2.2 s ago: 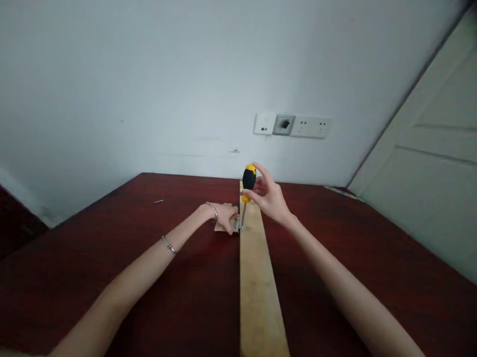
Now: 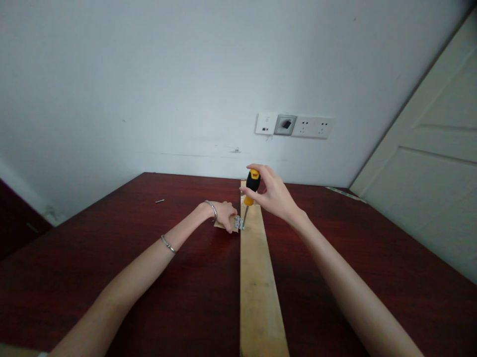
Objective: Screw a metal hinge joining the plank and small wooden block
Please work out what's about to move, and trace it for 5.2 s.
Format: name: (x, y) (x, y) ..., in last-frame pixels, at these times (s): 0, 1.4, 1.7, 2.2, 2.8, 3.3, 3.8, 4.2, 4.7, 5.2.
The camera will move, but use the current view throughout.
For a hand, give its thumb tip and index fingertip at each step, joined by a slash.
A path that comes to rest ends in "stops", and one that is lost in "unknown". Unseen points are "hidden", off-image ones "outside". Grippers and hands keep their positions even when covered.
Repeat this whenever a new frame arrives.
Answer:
left hand: (232, 235)/(236, 218) (231, 236)/(236, 219) (231, 236)/(234, 220) (229, 237)/(235, 219) (229, 220)/(229, 218) (229, 220)/(227, 219) stops

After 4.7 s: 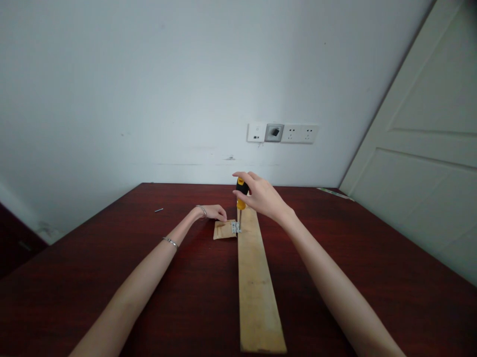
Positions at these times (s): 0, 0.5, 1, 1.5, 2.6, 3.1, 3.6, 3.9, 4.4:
yellow and black screwdriver: (241, 201) (243, 203) (242, 201) (242, 201) (252, 194) (260, 214) stops
left hand: (226, 223)/(224, 224) (226, 223)/(223, 224) (225, 223)/(223, 224) (225, 222)/(224, 224) (233, 230)/(233, 225) (237, 232)/(236, 232) stops
right hand: (237, 193)/(234, 176) (238, 189)/(235, 177) (238, 191)/(235, 174) (237, 192)/(236, 175) (255, 173)/(255, 163) (257, 193)/(254, 193) stops

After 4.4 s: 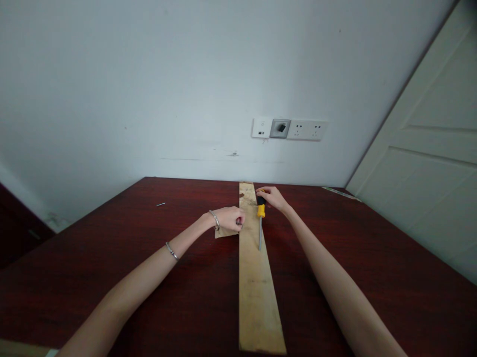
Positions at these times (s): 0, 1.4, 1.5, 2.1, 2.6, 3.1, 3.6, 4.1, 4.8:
yellow and black screwdriver: (261, 213) (260, 215) (260, 215) (255, 220) stops
left hand: (238, 229)/(240, 227) (238, 227)/(240, 226) (238, 226)/(240, 226) (237, 225)/(239, 224) (237, 226)/(237, 225) (229, 230)/(232, 220) (226, 242)/(231, 222) (227, 241)/(231, 222) (227, 239)/(233, 220)
right hand: (259, 194)/(256, 193) (257, 196)/(255, 196) (257, 196)/(255, 196) (248, 203)/(249, 202) (248, 206)/(246, 206) (243, 223)/(239, 221) (239, 228)/(237, 228) (242, 229)/(239, 230) (242, 226)/(240, 226)

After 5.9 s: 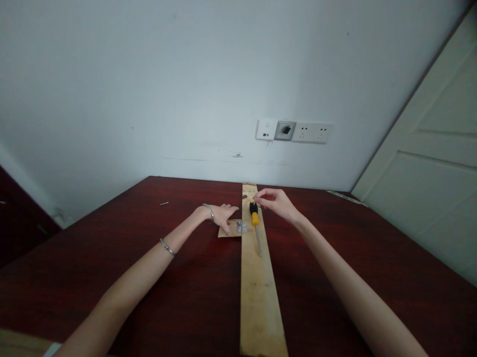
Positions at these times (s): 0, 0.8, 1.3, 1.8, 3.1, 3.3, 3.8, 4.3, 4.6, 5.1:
yellow and black screwdriver: (256, 222) (256, 222) (256, 222) (256, 222) (256, 222) (256, 222) (255, 221) (257, 220) (264, 195) (262, 181)
silver screw: (256, 197) (249, 198) (181, 203) (146, 206) stops
left hand: (230, 233)/(240, 214) (251, 203)/(251, 204) (197, 185)/(197, 187) (147, 209)/(146, 211) (166, 196)/(163, 198) (190, 189)/(188, 186) (225, 242)/(235, 218) (227, 240)/(233, 221) (225, 233)/(231, 214) (235, 241)/(241, 219)
right hand: (254, 200)/(256, 201) (251, 199)/(251, 198) (257, 196)/(257, 190) (258, 198)/(257, 194) (257, 209)/(257, 201) (252, 213)/(257, 201) (251, 215)/(257, 207) (253, 213)/(255, 205) (259, 185)/(261, 179) (261, 179)/(266, 165)

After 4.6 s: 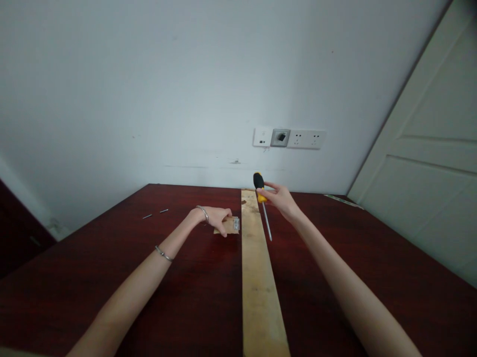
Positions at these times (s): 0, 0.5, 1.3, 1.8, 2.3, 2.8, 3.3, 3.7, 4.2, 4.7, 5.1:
yellow and black screwdriver: (262, 199) (259, 186) (253, 190) (252, 193) (251, 194) (250, 195) (250, 195) (250, 196) (255, 195) stops
small wooden block with metal hinge: (227, 226) (237, 233) (236, 234) (236, 233) (236, 233) (237, 233) (237, 233) (236, 232) (239, 234) (241, 238) (241, 238)
left hand: (225, 238)/(231, 219) (236, 246)/(241, 225) (235, 246)/(241, 226) (236, 246)/(240, 226) (237, 246)/(239, 227) (236, 244)/(238, 227) (238, 245)/(237, 227) (237, 245)/(238, 226) (239, 247)/(241, 227) (241, 250)/(243, 230) (242, 250)/(244, 230)
right hand: (257, 190)/(259, 184) (259, 185)/(263, 171) (253, 190)/(256, 175) (251, 193)/(256, 177) (249, 196)/(257, 181) (248, 196)/(257, 182) (247, 197)/(254, 182) (249, 197)/(253, 180) (255, 196)/(260, 165) (254, 189)/(264, 164) (255, 189)/(262, 162)

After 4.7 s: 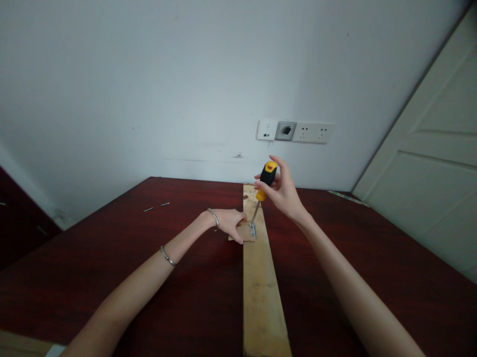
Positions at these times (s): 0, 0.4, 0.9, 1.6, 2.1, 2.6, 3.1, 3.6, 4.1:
right hand: (258, 184)/(268, 158) (259, 184)/(267, 155) (265, 179)/(264, 159) (258, 175)/(259, 151) (259, 173)/(254, 160) (254, 174)/(251, 156) stops

